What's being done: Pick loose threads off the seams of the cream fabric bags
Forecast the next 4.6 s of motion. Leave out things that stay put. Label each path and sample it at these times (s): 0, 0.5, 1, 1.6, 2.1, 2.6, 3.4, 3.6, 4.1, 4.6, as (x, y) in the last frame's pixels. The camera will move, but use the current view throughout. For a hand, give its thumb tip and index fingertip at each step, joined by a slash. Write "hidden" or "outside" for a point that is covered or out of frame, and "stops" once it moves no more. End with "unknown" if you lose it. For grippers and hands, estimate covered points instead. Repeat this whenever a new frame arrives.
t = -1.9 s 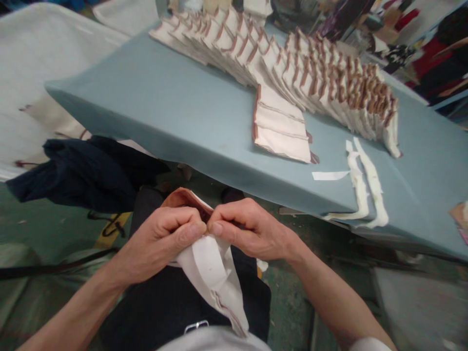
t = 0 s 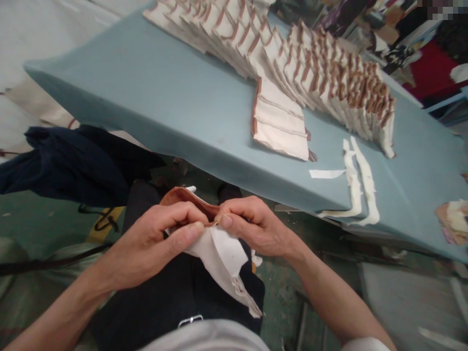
cream fabric bag with brown lining: (211, 246) (215, 245) (216, 247) (214, 246) (212, 243) (213, 243) (206, 249) (208, 252) (208, 251) (220, 275)
left hand: (202, 223)/(201, 240) (208, 230)/(214, 233) (208, 234)/(214, 239) (203, 225)/(199, 245) (203, 221)/(206, 243) (206, 224)/(204, 243) (211, 233)/(197, 257) (207, 237)/(196, 255) (199, 244)/(180, 265) (210, 264)/(188, 288)
right hand: (211, 224)/(231, 238) (218, 236)/(223, 239) (226, 234)/(225, 240) (223, 231)/(220, 235) (224, 228)/(221, 237) (217, 227)/(218, 234) (225, 235)/(222, 242) (225, 242)/(221, 245) (203, 229)/(222, 241) (195, 287)/(226, 250)

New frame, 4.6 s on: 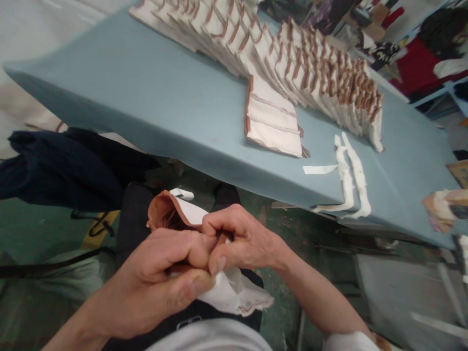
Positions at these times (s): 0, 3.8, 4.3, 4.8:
cream fabric bag with brown lining: (216, 273) hidden (132, 179) (177, 145)

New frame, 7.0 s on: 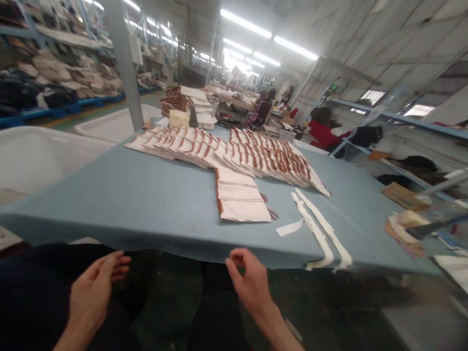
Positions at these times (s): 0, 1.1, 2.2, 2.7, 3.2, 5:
cream fabric bag with brown lining: (240, 197) (199, 296) outside outside outside outside
left hand: (119, 247)/(121, 255) (161, 329)/(159, 309) outside outside outside unknown
right hand: (225, 260)/(227, 258) (228, 295)/(217, 292) outside outside outside outside

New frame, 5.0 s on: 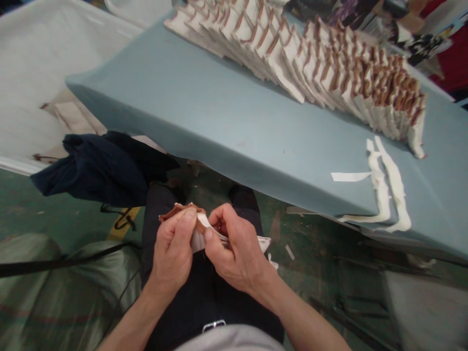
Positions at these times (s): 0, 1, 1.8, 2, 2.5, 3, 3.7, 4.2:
cream fabric bag with brown lining: (205, 232) (225, 239) (215, 254) (215, 256) (215, 255) (230, 254) (237, 261) (237, 262)
right hand: (206, 233)/(211, 232) (193, 254)/(195, 208) (195, 244)/(232, 227) (204, 242)/(225, 235) (216, 230)/(222, 232) (229, 230)/(236, 232) (235, 242)/(248, 246) (233, 234)/(255, 242)

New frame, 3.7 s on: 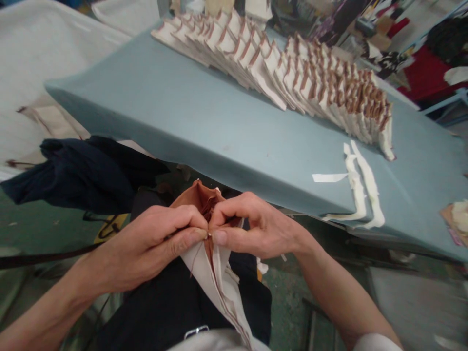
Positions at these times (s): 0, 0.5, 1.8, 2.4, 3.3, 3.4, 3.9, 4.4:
cream fabric bag with brown lining: (211, 259) (211, 261) (213, 261) (219, 267) (218, 271) (217, 273) (214, 279) (210, 275)
left hand: (201, 227)/(199, 247) (199, 229)/(202, 244) (202, 240)/(183, 263) (205, 231)/(183, 253) (211, 241)/(201, 259) (213, 241)/(197, 261) (216, 244)/(180, 262) (189, 239)/(168, 256)
right hand: (207, 241)/(223, 245) (205, 234)/(229, 241) (214, 240)/(235, 262) (198, 236)/(231, 245) (212, 237)/(229, 251) (202, 249)/(227, 251) (189, 264)/(220, 255) (202, 237)/(218, 247)

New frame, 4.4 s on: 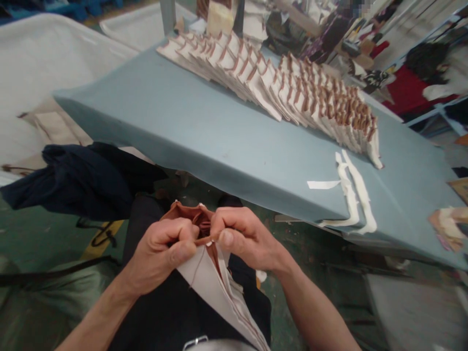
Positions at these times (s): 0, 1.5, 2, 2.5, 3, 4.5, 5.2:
cream fabric bag with brown lining: (216, 275) (223, 218) (245, 213) (261, 210) (256, 222) (203, 231) (201, 237)
white paper label strip: (322, 185) (322, 185) (326, 179) (299, 180) (285, 189) (212, 213) (218, 212)
right hand: (211, 238)/(222, 250) (224, 263)/(238, 256) (332, 190)/(332, 178) (305, 175)/(305, 174) (309, 196)/(310, 206) (211, 212)/(211, 213) (217, 214)/(216, 216)

